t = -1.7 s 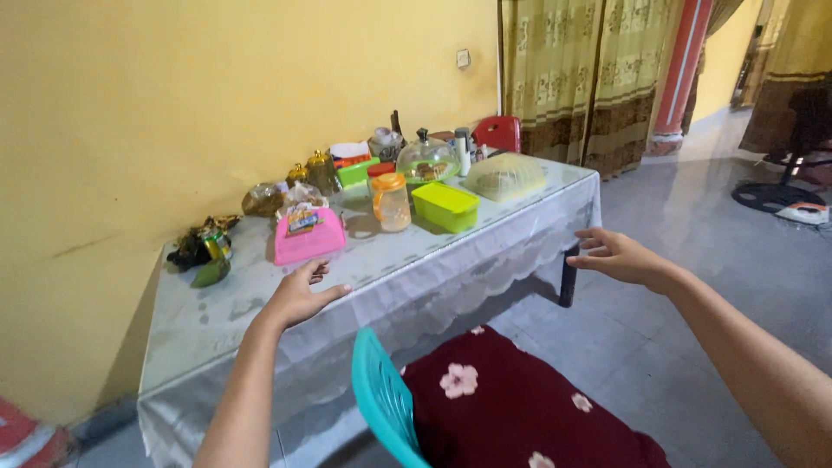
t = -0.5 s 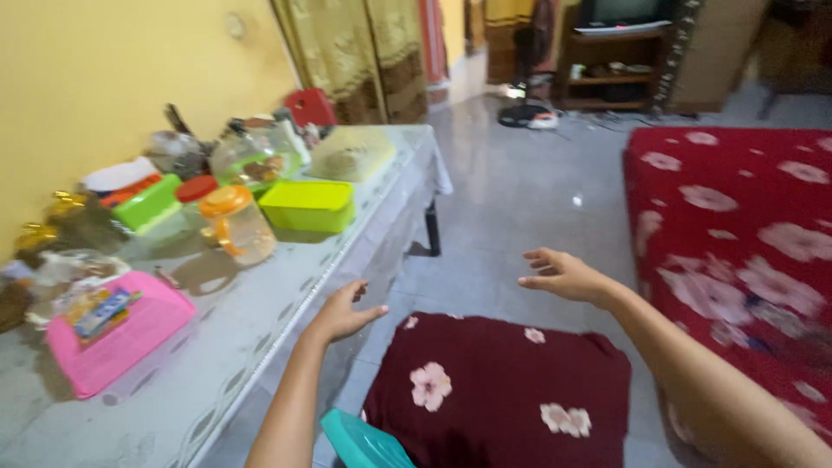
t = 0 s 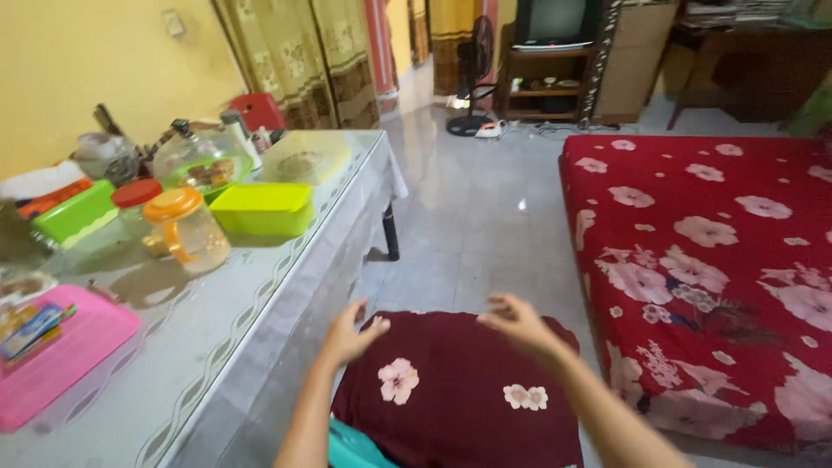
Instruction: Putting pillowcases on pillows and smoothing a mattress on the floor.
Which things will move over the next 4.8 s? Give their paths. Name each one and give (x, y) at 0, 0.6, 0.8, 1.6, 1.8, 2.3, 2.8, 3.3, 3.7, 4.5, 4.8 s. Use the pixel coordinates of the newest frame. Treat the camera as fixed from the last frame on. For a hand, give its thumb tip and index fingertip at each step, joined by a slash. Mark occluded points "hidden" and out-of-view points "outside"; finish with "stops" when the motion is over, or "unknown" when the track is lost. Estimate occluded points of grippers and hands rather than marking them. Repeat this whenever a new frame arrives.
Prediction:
large maroon floral pillow: (458, 390) (458, 390) (458, 390) (458, 390) (458, 390) (458, 390) (458, 390) (447, 374) (446, 374) (452, 370) (451, 366)
left hand: (387, 326)/(366, 302) (395, 316)/(379, 298) (397, 309)/(380, 289) (397, 318)/(387, 296) (396, 322)/(388, 298) (397, 332)/(384, 310) (378, 349)/(362, 334) (356, 362)/(333, 370) (365, 356)/(337, 364) (357, 341)/(338, 365) (367, 338)/(355, 346)
right hand: (482, 319)/(490, 301) (449, 336)/(464, 309) (454, 351)/(470, 318) (472, 359)/(486, 325) (475, 360)/(491, 328) (474, 365)/(490, 335) (493, 365)/(507, 342) (524, 359)/(561, 345) (518, 357)/(575, 362) (531, 357)/(564, 376) (532, 350)/(573, 365)

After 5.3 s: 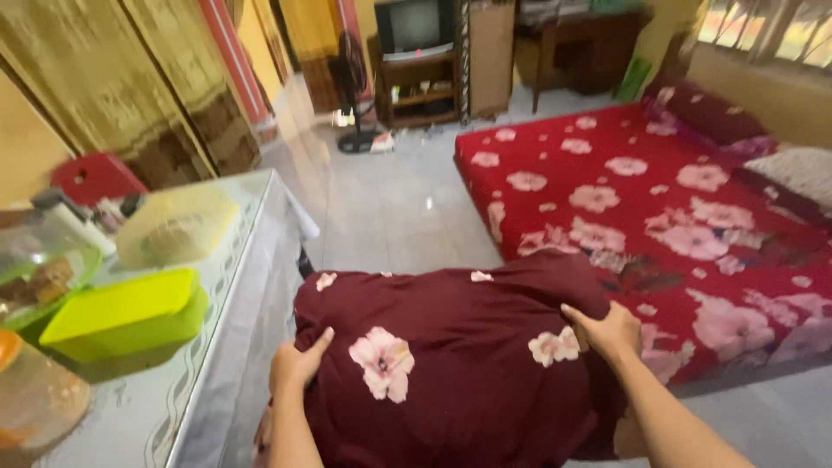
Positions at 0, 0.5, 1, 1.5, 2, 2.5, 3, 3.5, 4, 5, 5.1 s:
large maroon floral pillow: (455, 361) (549, 293) (661, 320) (811, 379) outside outside outside outside outside outside outside
left hand: (331, 333)/(307, 348) (391, 230)/(364, 243) (521, 209)/(493, 215) (660, 208)/(624, 208) outside/(799, 208) outside outside outside outside outside outside
right hand: (565, 310)/(598, 304) (729, 229)/(772, 235) outside outside outside outside outside outside outside outside outside

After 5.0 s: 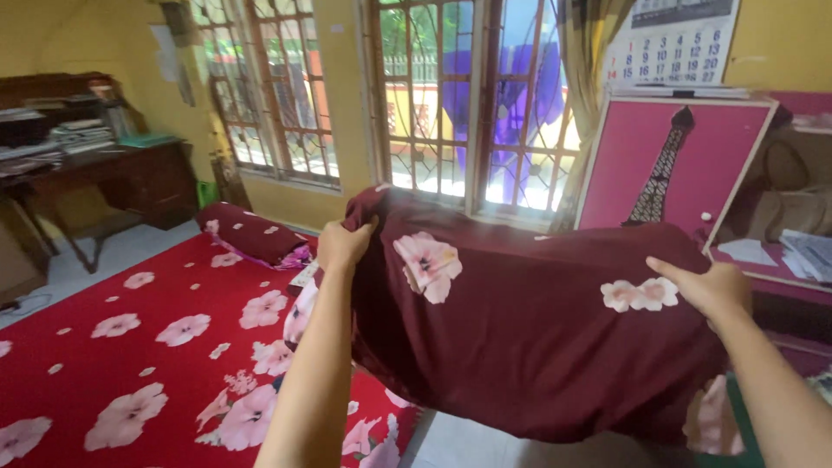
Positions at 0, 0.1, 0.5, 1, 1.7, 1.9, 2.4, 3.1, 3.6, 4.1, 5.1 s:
large maroon floral pillow: (526, 319) (522, 319) (520, 298) (520, 261) (497, 233) (496, 226) (479, 207) (453, 188) (434, 178) (404, 175) (368, 182)
left hand: (376, 220)/(356, 230) (379, 217)/(361, 225) (390, 212)/(364, 226) (414, 197)/(394, 208) (410, 170)/(394, 182) (411, 159)/(393, 173) (402, 151)/(388, 163) (392, 142)/(380, 154) (375, 137)/(362, 149) (341, 136)/(329, 148) (336, 160)/(325, 174)
right hand: (653, 264)/(712, 282) (649, 263)/(711, 276) (626, 233)/(666, 252) (609, 185)/(628, 180) (571, 174)/(591, 176) (568, 168)/(591, 165) (538, 150)/(551, 155) (497, 132)/(508, 139) (478, 122)/(486, 127) (441, 119)/(447, 127) (382, 127)/(387, 131)

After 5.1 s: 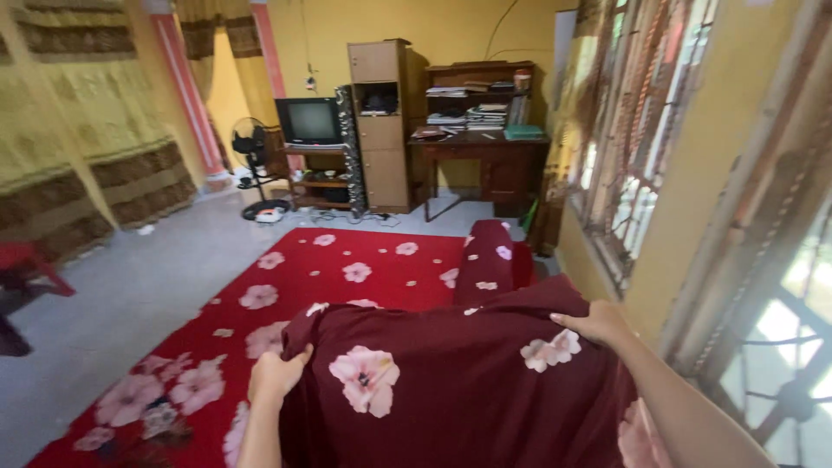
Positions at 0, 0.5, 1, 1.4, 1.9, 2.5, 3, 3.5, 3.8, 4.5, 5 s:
large maroon floral pillow: (458, 387) (441, 406) (446, 401) (461, 387) (466, 364) (465, 363) (452, 432) stops
left hand: (308, 347)/(281, 356) (301, 374)/(277, 387) (306, 384)/(276, 396) (334, 395)/(300, 411) (374, 406)/(344, 432) (419, 400)/(387, 450) (410, 404)/(377, 424) (373, 398)/(334, 402) (311, 439)/(260, 434) outside outside
right hand: (552, 317)/(585, 325) (535, 320)/(566, 324) (523, 311)/(560, 294) (522, 288)/(548, 270) (496, 272)/(509, 244) (458, 245)/(469, 225) (495, 276)/(499, 267) (496, 278)/(501, 268) (476, 284)/(482, 268) (365, 347)/(366, 314) (259, 397)/(263, 360)

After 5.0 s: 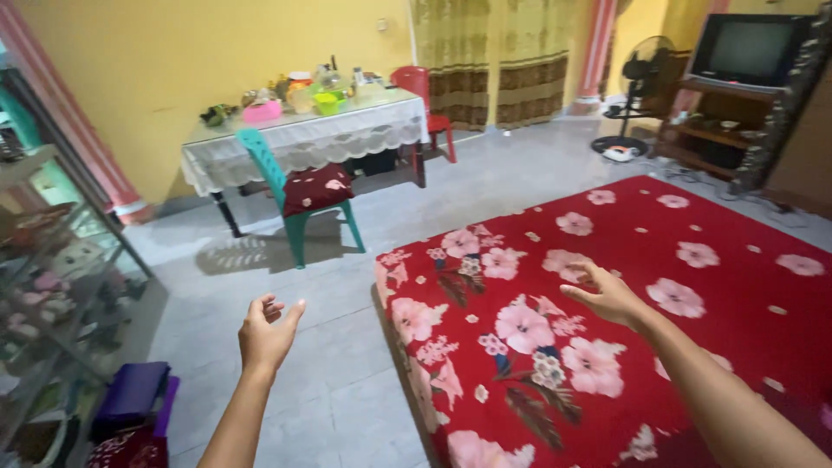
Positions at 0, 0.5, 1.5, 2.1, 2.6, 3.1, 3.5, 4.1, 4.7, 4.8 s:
left hand: (301, 304)/(270, 296) (274, 276)/(244, 276) (214, 222)/(190, 223) (229, 193)/(208, 193) (236, 179)/(218, 179) (246, 154)/(232, 152) (254, 135)/(243, 133) (278, 121)/(267, 120) (305, 110)/(300, 111) (312, 116)/(307, 117)
right hand: (563, 289)/(578, 265) (488, 235)/(493, 220) (395, 198)/(402, 188) (383, 172)/(391, 167) (370, 160)/(377, 157) (351, 148)/(361, 148) (356, 134)/(365, 132) (362, 115)/(370, 114) (360, 117)/(374, 118) (360, 122)/(373, 124)

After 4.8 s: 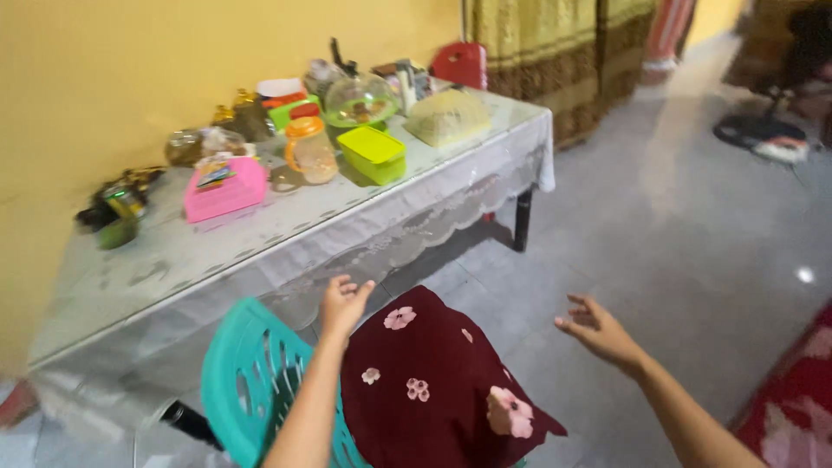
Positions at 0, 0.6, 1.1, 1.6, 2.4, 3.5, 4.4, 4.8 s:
small maroon floral pillow: (433, 386) (433, 386) (436, 353) (428, 352) (488, 325) (831, 451) hidden hidden
left hand: (371, 283)/(348, 276) (405, 330)/(384, 325) (407, 360)/(370, 367) (398, 372)/(370, 387) (412, 313)/(408, 323) (723, 283)/(690, 287) outside unknown
right hand: (558, 321)/(569, 297) (516, 371)/(531, 366) (491, 366)/(516, 352) (477, 338)/(483, 330) (537, 283)/(533, 268) outside unknown

